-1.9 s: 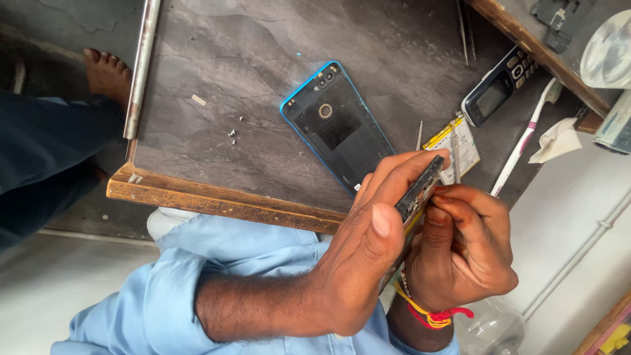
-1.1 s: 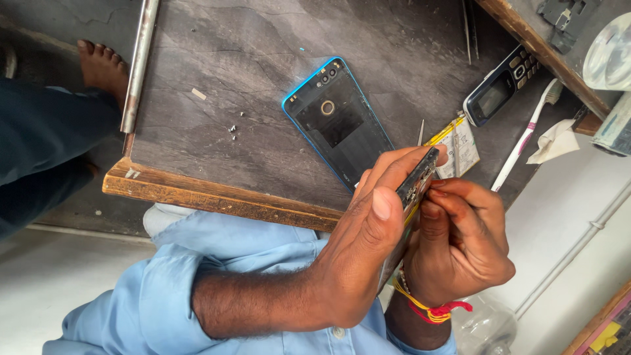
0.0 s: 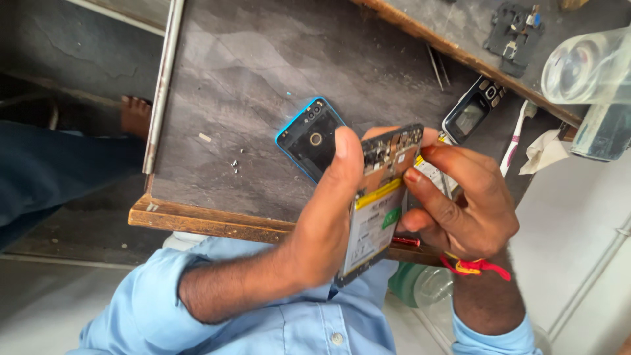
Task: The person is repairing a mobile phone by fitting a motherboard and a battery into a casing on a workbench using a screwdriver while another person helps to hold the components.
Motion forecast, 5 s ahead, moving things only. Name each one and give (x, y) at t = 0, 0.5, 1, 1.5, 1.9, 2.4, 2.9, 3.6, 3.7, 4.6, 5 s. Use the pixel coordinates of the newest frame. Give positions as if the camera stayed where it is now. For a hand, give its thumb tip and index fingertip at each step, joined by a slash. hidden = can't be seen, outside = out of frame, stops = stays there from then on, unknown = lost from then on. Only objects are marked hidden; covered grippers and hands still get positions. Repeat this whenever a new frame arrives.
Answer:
opened smartphone with exposed battery and motherboard: (378, 205) (380, 186) (372, 188) (383, 215) (384, 209) (381, 209) (375, 203) (378, 203) (380, 203) (305, 169) (310, 197)
left hand: (337, 131)/(430, 138) (332, 89)/(459, 124) (277, 132)/(452, 91) (295, 227)/(472, 164) (302, 228)/(477, 160) (296, 223)/(470, 159) (294, 205)/(466, 147) (307, 207)/(467, 147) (309, 207)/(466, 147) (195, 159)/(288, 81) (208, 178)/(273, 121)
right hand: (398, 223)/(408, 173) (403, 209)/(425, 154) (435, 186)/(441, 151) (423, 213)/(426, 174) (422, 206)/(419, 178) (423, 209)/(424, 172) (412, 204)/(422, 161) (414, 197)/(422, 160) (419, 192)/(423, 160) (307, 245)/(371, 161) (327, 248)/(361, 189)

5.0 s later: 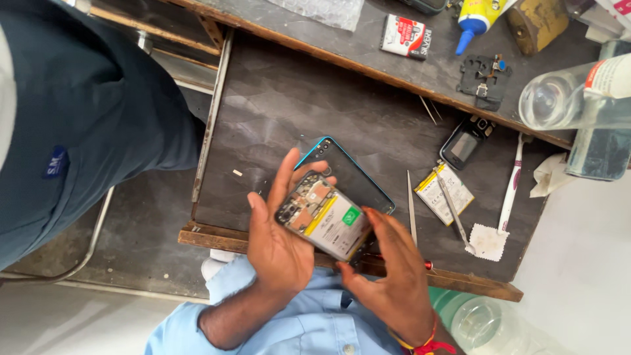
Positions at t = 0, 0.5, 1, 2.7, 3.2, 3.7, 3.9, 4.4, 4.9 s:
opened smartphone with exposed battery and motherboard: (326, 217) (389, 208) (400, 209) (389, 205) (392, 212) (435, 215) (449, 216) (388, 203) (336, 183)
blue phone back cover: (350, 176) (350, 176) (337, 168) (325, 85) stops
orange and white Mercury packet: hidden hidden hidden outside outside outside (393, 37) (328, 183) (324, 176)
left hand: (246, 196)/(296, 155) (285, 197)/(280, 163) (280, 180)/(299, 168) unknown
right hand: (342, 267)/(370, 210) (387, 263)/(422, 209) (392, 267)/(433, 211) (380, 263)/(428, 210) (385, 269)/(433, 219) (416, 273)/(462, 220) (429, 275)/(474, 224) (391, 256)/(429, 203) (358, 225)/(375, 173)

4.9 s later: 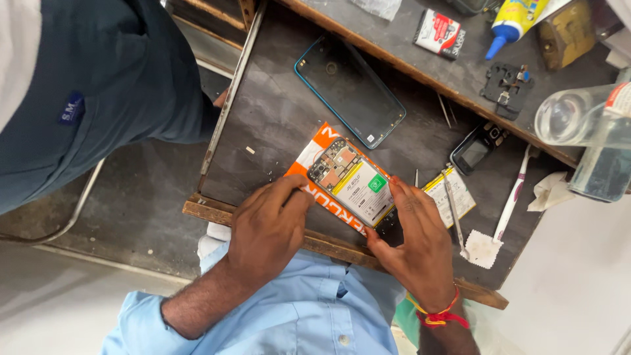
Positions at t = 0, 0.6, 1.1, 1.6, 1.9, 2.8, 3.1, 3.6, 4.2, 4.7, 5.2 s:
opened smartphone with exposed battery and motherboard: (355, 186) (335, 173) (332, 170) (343, 171) (348, 179) (350, 183) (356, 177) (352, 182) (347, 187) (351, 189) (346, 193)
left hand: (304, 205)/(308, 195) (318, 199)/(304, 156) (314, 194)/(302, 151) (314, 174)/(306, 142) (323, 146)/(336, 122) (346, 133)/(367, 116) (321, 191)/(349, 138) (314, 187)/(339, 142) (338, 161)/(358, 148) (341, 160)/(347, 150) (347, 162)/(353, 155)
right hand: (370, 229)/(394, 180) (327, 213)/(344, 155) (328, 205)/(342, 151) (379, 177)/(385, 167) (381, 175)/(384, 168) (380, 179)/(381, 173) (419, 196)/(415, 184) (401, 199)/(402, 176) (397, 205)/(403, 181) (406, 212)/(412, 187) (399, 223)/(384, 201)

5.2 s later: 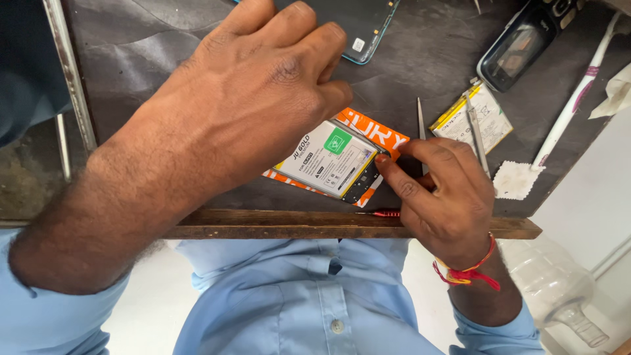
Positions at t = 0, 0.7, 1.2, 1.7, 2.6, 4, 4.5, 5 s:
opened smartphone with exposed battery and motherboard: (321, 154) (325, 159) (324, 163) (328, 163) (345, 173) (332, 169) (329, 172) (334, 168)
left hand: (311, 110)/(320, 95) (309, 113)/(319, 97) (310, 109)/(323, 83) (308, 111)/(320, 90) (316, 126)/(303, 125) (292, 125)/(278, 128) (299, 121)/(288, 119) (286, 132)/(277, 125)
right hand: (405, 175)/(380, 153) (398, 186)/(380, 161) (405, 177)/(382, 150) (406, 170)/(390, 147) (375, 166)/(376, 138) (380, 173)/(358, 135) (372, 174)/(354, 131) (393, 184)/(369, 144)

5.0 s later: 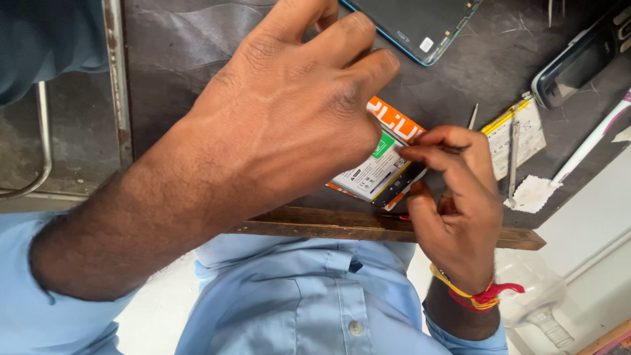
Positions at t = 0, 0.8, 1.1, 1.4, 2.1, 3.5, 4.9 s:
opened smartphone with exposed battery and motherboard: (371, 168) (359, 164) (350, 155) (342, 155) (341, 158) (329, 162) (317, 157)
left hand: (332, 125)/(324, 116) (345, 117)/(339, 111) (334, 117)/(336, 84) (299, 113)/(324, 78) (299, 125)/(308, 105) (294, 127)/(293, 112) (280, 147)/(288, 104)
right hand: (423, 190)/(407, 147) (405, 174)/(387, 126) (399, 171)/(377, 123) (394, 167)/(370, 123) (385, 161)/(359, 112) (382, 154)/(345, 100) (379, 120)/(335, 94)

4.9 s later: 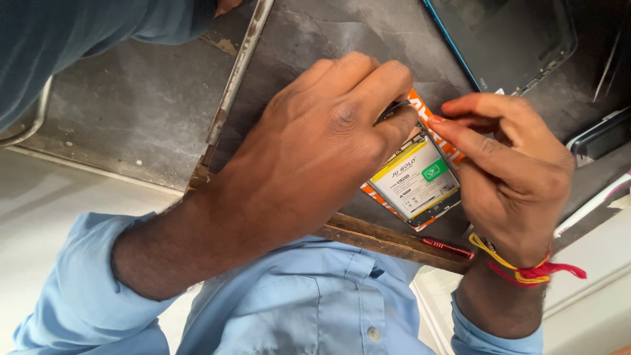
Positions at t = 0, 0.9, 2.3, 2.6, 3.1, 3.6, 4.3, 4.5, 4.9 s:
opened smartphone with exposed battery and motherboard: (406, 168) (411, 171) (410, 176) (408, 179) (407, 178) (408, 176) (402, 178) (398, 178) (396, 179)
left hand: (390, 150)/(407, 114) (402, 149)/(418, 113) (408, 127)/(413, 110) (398, 125)/(410, 106) (406, 119)/(412, 99) (404, 118)/(408, 101) (379, 130)/(398, 110) (379, 124)/(398, 102) (380, 132)/(397, 107)
right hand: (458, 148)/(437, 117) (457, 147)/(431, 121) (447, 144)/(428, 118) (449, 143)/(430, 125) (449, 146)/(426, 124) (451, 147)/(426, 119) (442, 150)/(412, 122) stops

